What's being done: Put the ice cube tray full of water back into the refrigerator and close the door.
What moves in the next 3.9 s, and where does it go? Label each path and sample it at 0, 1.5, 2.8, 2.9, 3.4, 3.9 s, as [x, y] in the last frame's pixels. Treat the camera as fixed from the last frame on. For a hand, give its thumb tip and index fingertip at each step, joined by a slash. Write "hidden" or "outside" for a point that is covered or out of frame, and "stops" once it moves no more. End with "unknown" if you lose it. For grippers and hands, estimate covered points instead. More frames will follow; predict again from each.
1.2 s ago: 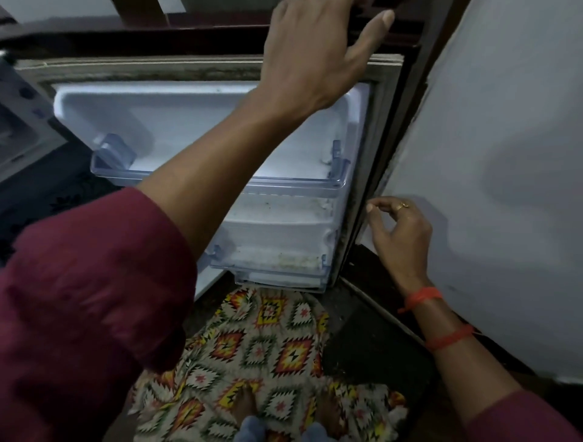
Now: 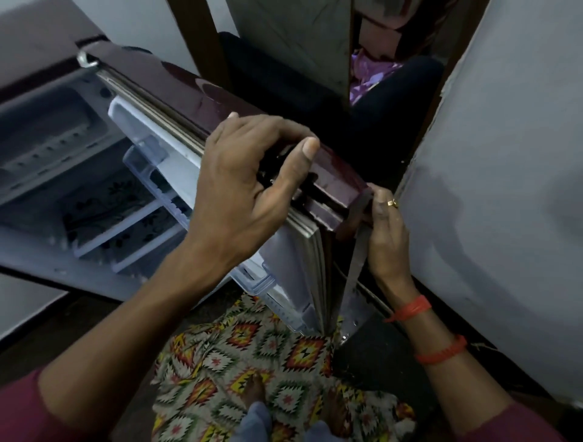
maroon refrigerator door: [251, 200] outside outside outside outside outside
left hand: [305, 139]/[308, 144] outside outside outside outside outside
right hand: [382, 193]/[358, 188] outside/[11, 360] outside outside outside outside

